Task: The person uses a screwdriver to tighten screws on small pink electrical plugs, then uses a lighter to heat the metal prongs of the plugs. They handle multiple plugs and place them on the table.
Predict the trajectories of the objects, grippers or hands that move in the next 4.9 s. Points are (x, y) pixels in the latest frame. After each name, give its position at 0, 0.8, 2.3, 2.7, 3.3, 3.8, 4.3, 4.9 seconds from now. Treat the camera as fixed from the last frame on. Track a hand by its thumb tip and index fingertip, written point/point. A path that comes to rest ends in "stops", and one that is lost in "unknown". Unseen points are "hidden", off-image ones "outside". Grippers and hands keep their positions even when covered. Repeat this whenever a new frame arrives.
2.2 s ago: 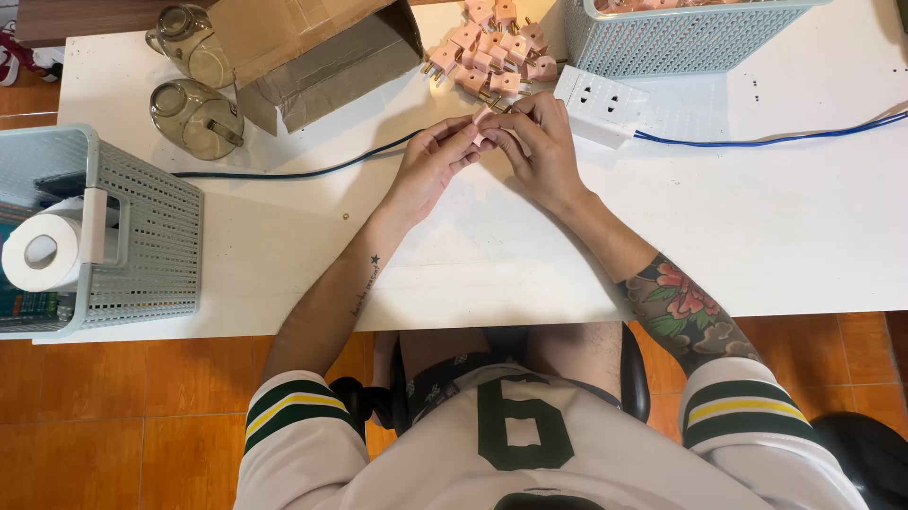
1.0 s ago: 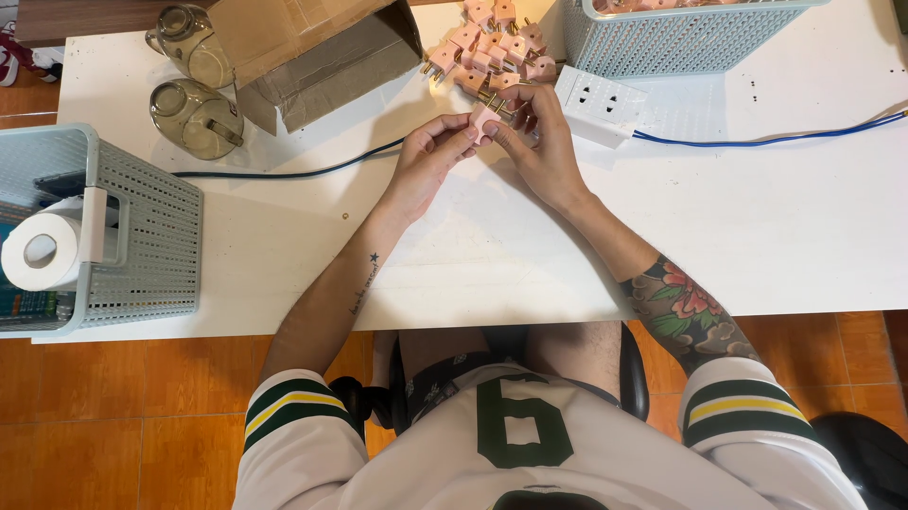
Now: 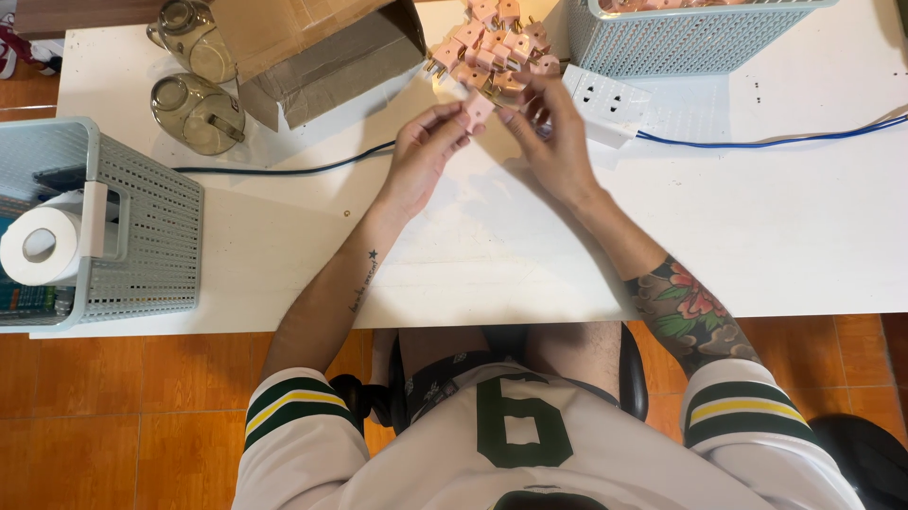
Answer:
pink electrical plug: (477, 109) (428, 75) (454, 91) (454, 91) (456, 97) stops
clear-handled screwdriver: (519, 102) (526, 103) (500, 125) (497, 123) (505, 123) stops
left hand: (466, 123)/(470, 109) (417, 89)/(419, 78) (442, 103)/(443, 93) (443, 105)/(444, 96) (453, 112)/(447, 100) (455, 115)/(453, 101) (455, 114)/(453, 102) (462, 117)/(455, 101)
right hand: (504, 111)/(514, 79) (539, 121)/(538, 104) (515, 141)/(514, 121) (519, 135)/(506, 126) (517, 136)/(512, 121) (519, 130)/(511, 124) (518, 129)/(514, 126) (510, 133)/(513, 118)

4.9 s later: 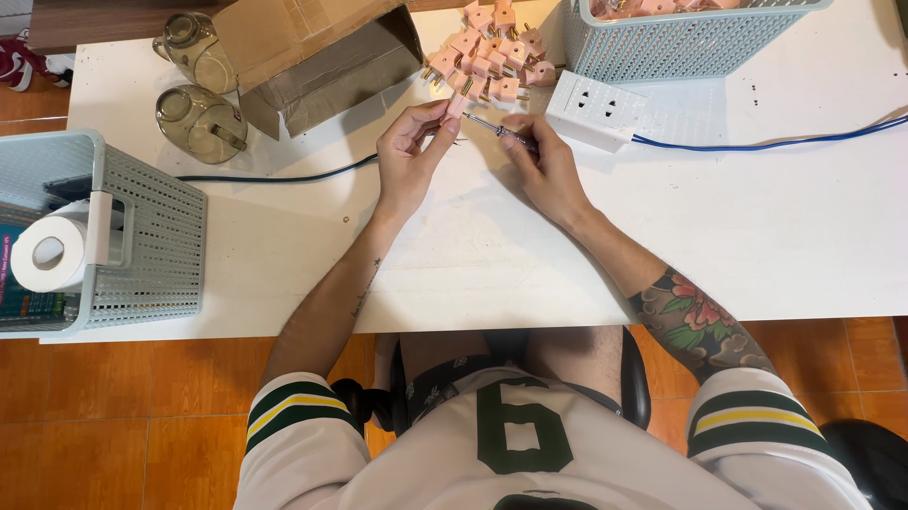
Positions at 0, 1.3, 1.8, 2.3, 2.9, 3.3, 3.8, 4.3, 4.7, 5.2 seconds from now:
left hand: (458, 124)/(451, 108) (459, 126)/(452, 109) (462, 128)/(454, 110) (462, 129)/(454, 110) (462, 129)/(455, 110) (461, 128)/(455, 109) (458, 127)/(454, 110) (455, 127)/(452, 109) (454, 127)/(451, 110) (454, 120)/(435, 95)
right hand: (506, 140)/(509, 125) (505, 136)/(508, 134) (505, 136)/(504, 135) (506, 134)/(505, 132) (508, 134)/(500, 138) (501, 138)/(502, 137) (502, 139)/(495, 152) (503, 142)/(492, 158) (504, 146)/(492, 163) (506, 150)/(501, 134)

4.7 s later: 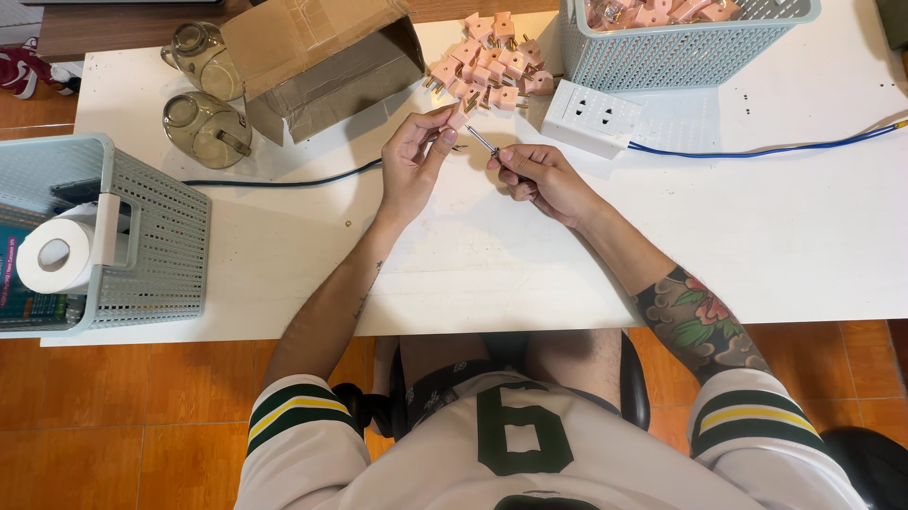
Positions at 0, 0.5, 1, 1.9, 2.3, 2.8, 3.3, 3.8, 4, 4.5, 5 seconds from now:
pink electrical plug: (458, 119) (454, 111) (463, 121) (494, 152) (495, 153) (493, 154) (489, 155) (498, 149) (496, 152) (496, 158) (495, 161)
left hand: (455, 133)/(452, 117) (454, 126)/(436, 102) (457, 133)/(446, 117) (483, 163)/(487, 144) (483, 165)/(486, 145) (483, 165)/(485, 144) (478, 162)/(479, 145) (471, 155)/(480, 139) (474, 157)/(484, 144) (477, 166)/(481, 165) (477, 170)/(480, 170)
right hand: (503, 152)/(492, 168) (506, 156)/(501, 140) (503, 157)/(503, 145) (487, 166)/(490, 134) (489, 169)/(493, 135) (488, 169)/(496, 133) (485, 174)/(491, 142) (497, 165)/(495, 134) (496, 168)/(496, 133) (496, 170)/(490, 138) (496, 174)/(489, 142)

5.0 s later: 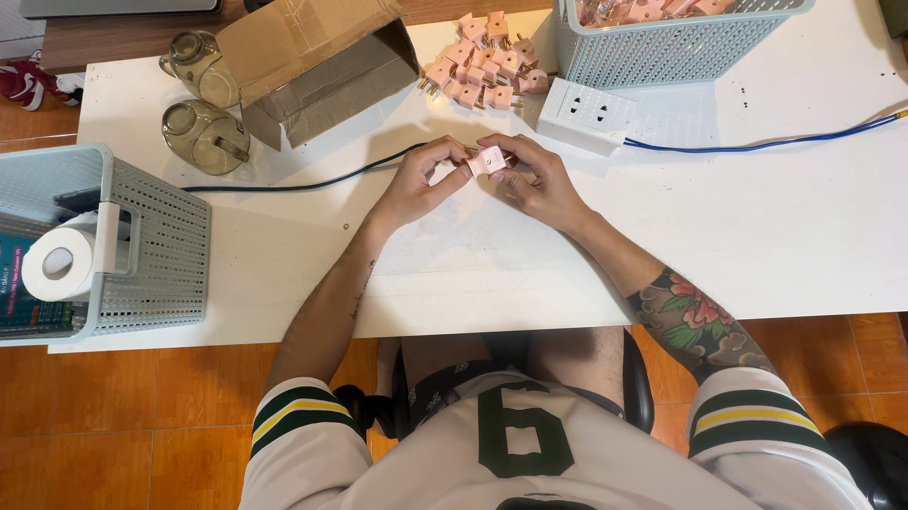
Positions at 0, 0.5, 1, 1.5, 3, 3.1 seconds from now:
pink electrical plug: (488, 162) (484, 160) (489, 147) (491, 132) hidden hidden
left hand: (471, 171)/(474, 171) (469, 169)/(472, 171) (474, 164)/(476, 152) (419, 123)/(410, 101) (389, 146)/(355, 120) (384, 131)/(356, 125)
right hand: (490, 174)/(482, 143) (489, 169)/(480, 141) (493, 159)/(494, 129) (494, 140)/(497, 125) (341, 101)/(338, 88) (373, 166)/(369, 156)

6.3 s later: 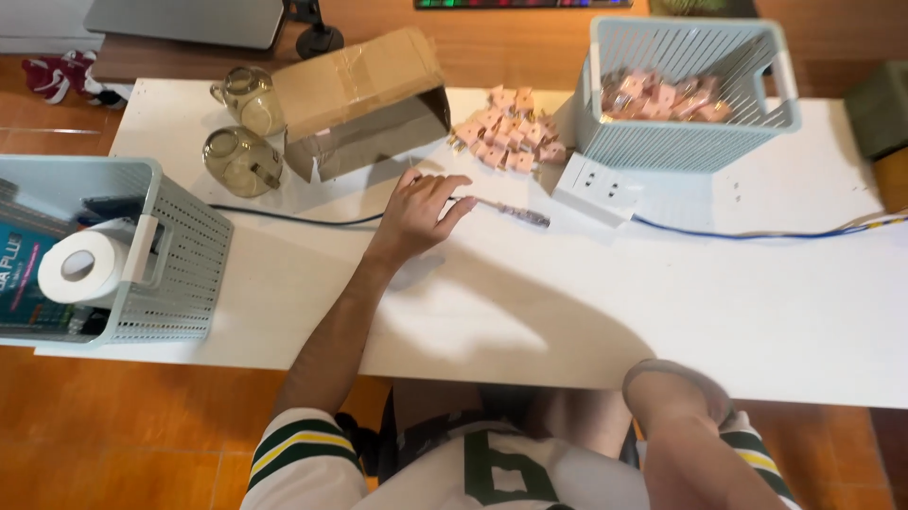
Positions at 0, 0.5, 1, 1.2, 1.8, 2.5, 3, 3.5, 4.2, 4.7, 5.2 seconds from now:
dark electrical cable: (326, 222) (326, 222) (326, 222) (326, 222) (331, 211) (332, 208) stops
left hand: (476, 202)/(468, 185) (469, 199)/(460, 204) (463, 189)/(477, 174) (478, 198)/(488, 183) (489, 209)/(498, 199) (488, 209)/(479, 220) (488, 208)/(475, 223) (483, 198)/(477, 208) stops

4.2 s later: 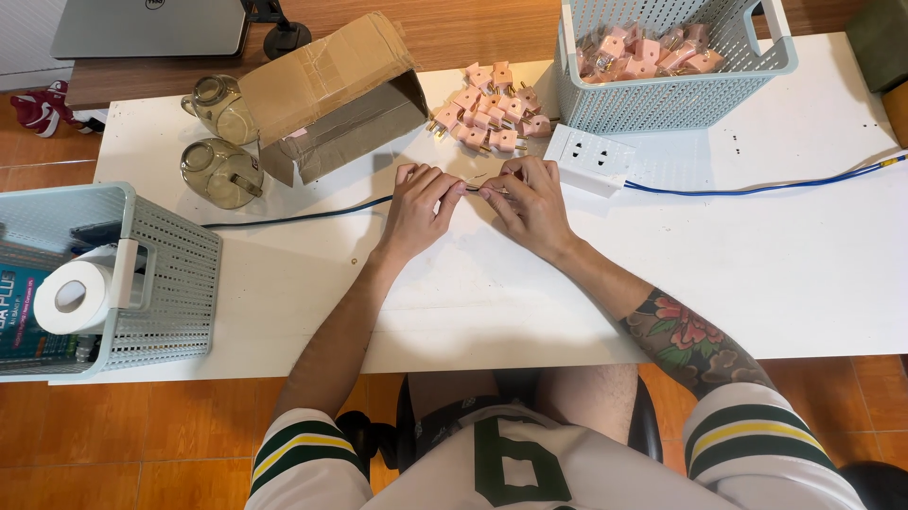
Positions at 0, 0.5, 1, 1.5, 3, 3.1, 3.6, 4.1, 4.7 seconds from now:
clear-handled screwdriver: (488, 193) (488, 193) (488, 193) (488, 193) (515, 183) (520, 175) (563, 154) (546, 167) (539, 180)
pink electrical plug: (504, 139) (504, 139) (504, 139) (504, 139) (457, 163) (456, 167) (486, 180) stops
left hand: (465, 186)/(463, 192) (465, 185)/(463, 195) (463, 184)/(461, 192) (458, 185)/(455, 184) (476, 177)/(455, 141) (475, 177)/(455, 144) (495, 191)/(482, 158) stops
right hand: (484, 189)/(488, 188) (483, 191)/(488, 188) (481, 191)/(488, 188) (524, 151)/(519, 142) (517, 193)/(521, 182) (522, 183)/(527, 170) (557, 151)/(557, 136) (550, 171)/(560, 139) (545, 187)/(555, 169)

